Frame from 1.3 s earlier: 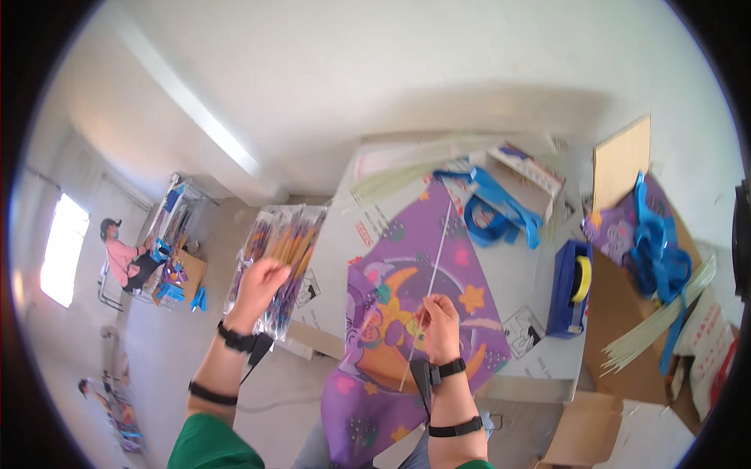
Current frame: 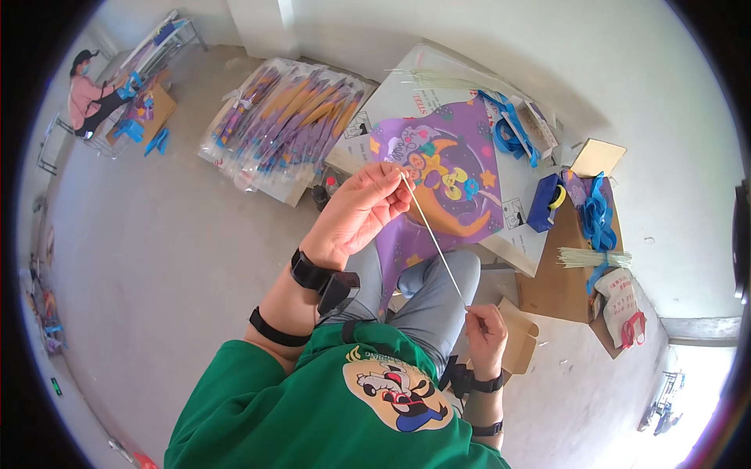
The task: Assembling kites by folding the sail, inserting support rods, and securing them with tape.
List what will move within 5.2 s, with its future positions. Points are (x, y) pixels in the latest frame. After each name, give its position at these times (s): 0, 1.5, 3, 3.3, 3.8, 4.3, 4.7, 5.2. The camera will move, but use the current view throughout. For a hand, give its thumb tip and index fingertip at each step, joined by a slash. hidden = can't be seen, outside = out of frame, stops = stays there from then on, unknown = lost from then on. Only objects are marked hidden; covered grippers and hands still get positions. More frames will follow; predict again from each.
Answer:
thin white support rod: (435, 243) (431, 151) (456, 199) stops
left hand: (390, 170)/(398, 175) (445, 232)/(444, 231) (443, 193)/(443, 191) stops
right hand: (471, 315)/(469, 311) (445, 253)/(452, 244) (497, 227)/(499, 223) (495, 225)/(496, 223) (490, 226)/(491, 226) (485, 239)/(489, 224) stops

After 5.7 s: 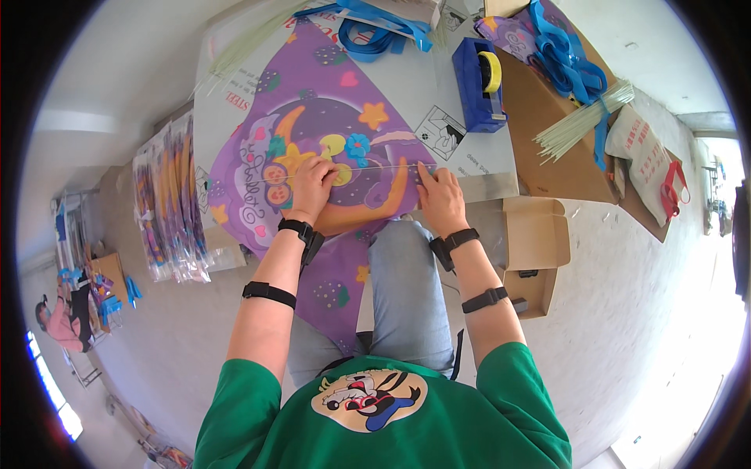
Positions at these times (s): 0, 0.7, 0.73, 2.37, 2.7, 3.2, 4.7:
left hand: (334, 173)/(332, 169) (322, 184)/(312, 164) (316, 186)/(305, 166) (316, 189)/(309, 170) (317, 191)/(310, 171) (319, 194)/(310, 173) (310, 195)/(308, 175)
right hand: (422, 189)/(420, 166) (428, 185)/(425, 164) (429, 185)/(425, 164) (431, 182)/(426, 161) (433, 184)/(428, 162) (431, 184)/(427, 163) (510, 116)/(512, 112)

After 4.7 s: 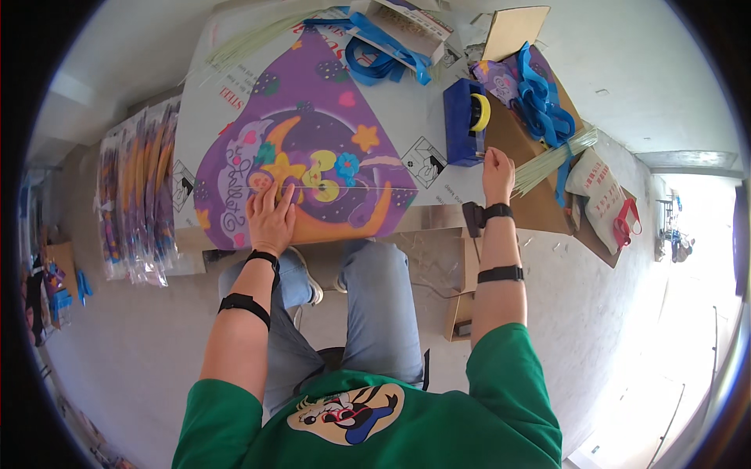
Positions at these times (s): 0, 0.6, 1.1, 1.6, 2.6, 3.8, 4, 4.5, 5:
piece of clear tape: hidden hidden hidden (484, 141) hidden (248, 168) stops
left hand: (290, 207)/(292, 186) (293, 206)/(294, 185) (294, 207)/(293, 185) (290, 208)/(292, 186) (299, 205)/(297, 186) (306, 205)/(303, 193) stops
right hand: (488, 153)/(490, 150) (485, 152)/(484, 150) (487, 151)/(485, 149) (487, 150)/(484, 150) (484, 171)/(484, 174) (250, 177)/(250, 162) (251, 177)/(251, 160) (248, 179)/(249, 155) (247, 181)/(258, 157)

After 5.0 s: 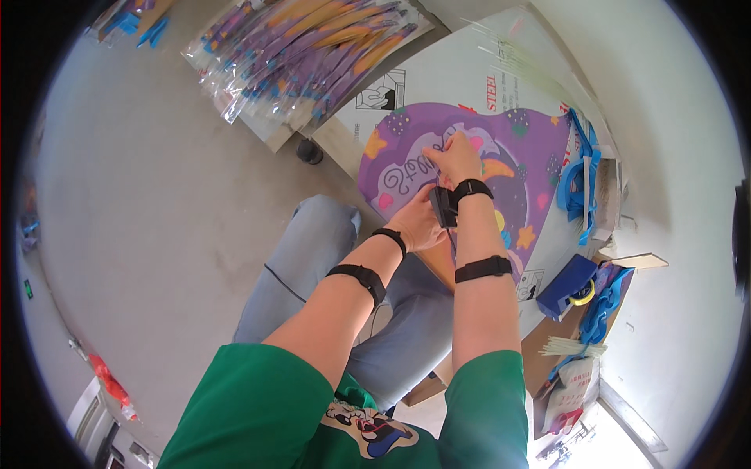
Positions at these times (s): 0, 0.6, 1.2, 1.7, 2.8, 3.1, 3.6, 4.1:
left hand: (446, 228)/(451, 216) (444, 229)/(451, 216) (437, 213)/(456, 203) (435, 207)/(453, 196) (471, 269)/(491, 258) unknown
right hand: (425, 155)/(449, 150) (429, 159)/(449, 149) (488, 293)/(501, 280) (484, 290)/(498, 279) (484, 290)/(495, 277) (486, 292)/(500, 281) (553, 307)/(556, 305) (556, 307)/(554, 306)

